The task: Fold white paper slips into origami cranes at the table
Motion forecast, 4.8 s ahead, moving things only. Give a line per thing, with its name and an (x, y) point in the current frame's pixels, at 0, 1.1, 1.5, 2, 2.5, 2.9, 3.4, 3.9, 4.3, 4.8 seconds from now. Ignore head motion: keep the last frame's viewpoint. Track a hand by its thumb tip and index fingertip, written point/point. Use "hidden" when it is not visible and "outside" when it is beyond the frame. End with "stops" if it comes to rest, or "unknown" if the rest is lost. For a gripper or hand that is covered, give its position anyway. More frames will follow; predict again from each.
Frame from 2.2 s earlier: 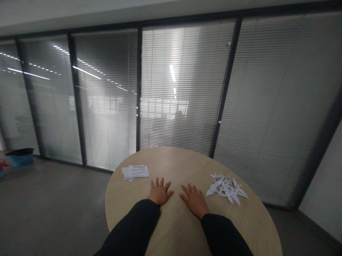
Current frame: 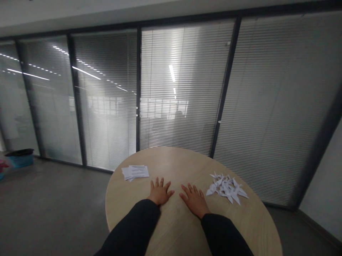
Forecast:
white square paper slip: (138, 171) (139, 170) (140, 172) (140, 172) (141, 172) (142, 172) (147, 165) (168, 170) (181, 175) (183, 178)
left hand: (174, 190)/(170, 182) (151, 175)/(147, 168) (149, 177)/(145, 172) (147, 177)/(145, 173) unknown
right hand: (181, 194)/(182, 185) (191, 186)/(189, 187) (192, 187)/(189, 187) (192, 187)/(189, 187) (192, 187)/(189, 187) (191, 187)/(189, 187) (191, 185)/(188, 184) (184, 180)/(188, 169) (185, 180)/(184, 174) (189, 182)/(190, 173)

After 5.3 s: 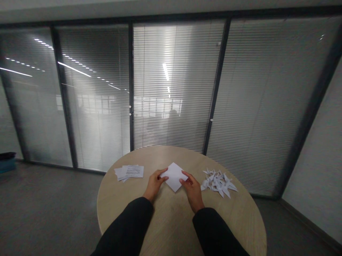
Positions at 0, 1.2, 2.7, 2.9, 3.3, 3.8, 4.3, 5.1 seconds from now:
white square paper slip: (174, 176) (173, 178) (168, 190) (167, 191) (167, 191) (166, 191) (167, 191) (168, 188)
left hand: (168, 177)/(168, 169) (168, 176)/(167, 173) (169, 174)/(167, 175) (169, 173)/(167, 175) (166, 171)/(166, 175) (166, 171)/(165, 175) (167, 172)/(166, 175) (171, 177)/(170, 182)
right hand: (180, 179)/(182, 172) (180, 179)/(181, 176) (168, 189)/(169, 190) (168, 190)/(169, 191) (167, 190)/(170, 191) (167, 191)/(170, 193) (168, 192)/(170, 193) (169, 188)/(170, 189)

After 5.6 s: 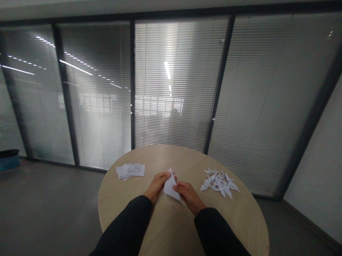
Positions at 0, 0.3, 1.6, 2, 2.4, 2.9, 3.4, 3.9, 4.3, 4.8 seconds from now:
white square paper slip: (172, 187) (180, 185) (172, 180) (172, 181) (173, 179) (176, 177) (178, 177) (178, 176) (174, 177) (173, 179)
left hand: (171, 173)/(174, 176) (175, 181)/(178, 176) (175, 180)/(175, 183) (175, 181)/(175, 183) (178, 185)/(178, 189) (178, 188)/(177, 192) (179, 193)/(177, 196) (178, 192)/(173, 192) (177, 183)/(179, 186) (173, 177)/(174, 183)
right hand: (173, 186)/(172, 188) (178, 182)/(176, 184) (177, 180)/(178, 182) (177, 180)/(177, 181) (179, 179)/(179, 182) (182, 177)/(183, 181) (184, 177)/(184, 181) (185, 177)/(184, 181) (181, 178)/(180, 182) (179, 179)/(179, 183)

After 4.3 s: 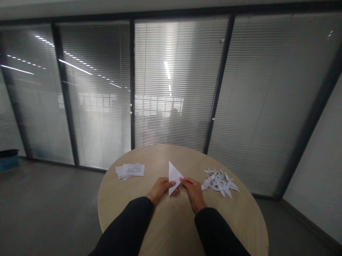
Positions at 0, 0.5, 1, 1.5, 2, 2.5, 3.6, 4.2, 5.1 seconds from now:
white square paper slip: (174, 177) (173, 179) (171, 181) (169, 184) (168, 186) (166, 188) (174, 181) (176, 176) (171, 182)
left hand: (177, 183)/(179, 186) (173, 176)/(174, 183) (170, 173)/(172, 179) (167, 171)/(170, 172) (165, 169)/(166, 171) (158, 167)/(162, 174) (174, 179)/(175, 185) (178, 182)/(177, 185) (171, 174)/(174, 179)
right hand: (180, 178)/(180, 182) (179, 179)/(179, 182) (177, 179)/(178, 184) (175, 182)/(176, 186) (173, 183)/(174, 187) (171, 185)/(173, 189) (180, 179)/(178, 181) (183, 177)/(182, 179) (178, 180)/(177, 183)

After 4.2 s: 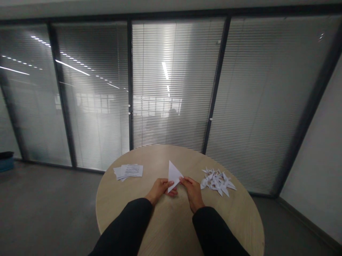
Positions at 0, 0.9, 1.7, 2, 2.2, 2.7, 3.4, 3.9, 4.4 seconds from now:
white square paper slip: (174, 176) (169, 182) (167, 181) (169, 181) (170, 181) (171, 180) (171, 181) (174, 189) (176, 190)
left hand: (175, 182)/(175, 186) (169, 175)/(172, 179) (167, 175)/(168, 175) (165, 172)/(169, 174) (167, 172)/(172, 174) (172, 178)/(175, 177) (171, 177)/(175, 177) (175, 184)/(179, 183) (177, 185)/(179, 186)
right hand: (181, 177)/(180, 179) (175, 181)/(175, 183) (171, 186)/(170, 185) (174, 182)/(173, 184) (175, 180)/(174, 183) stops

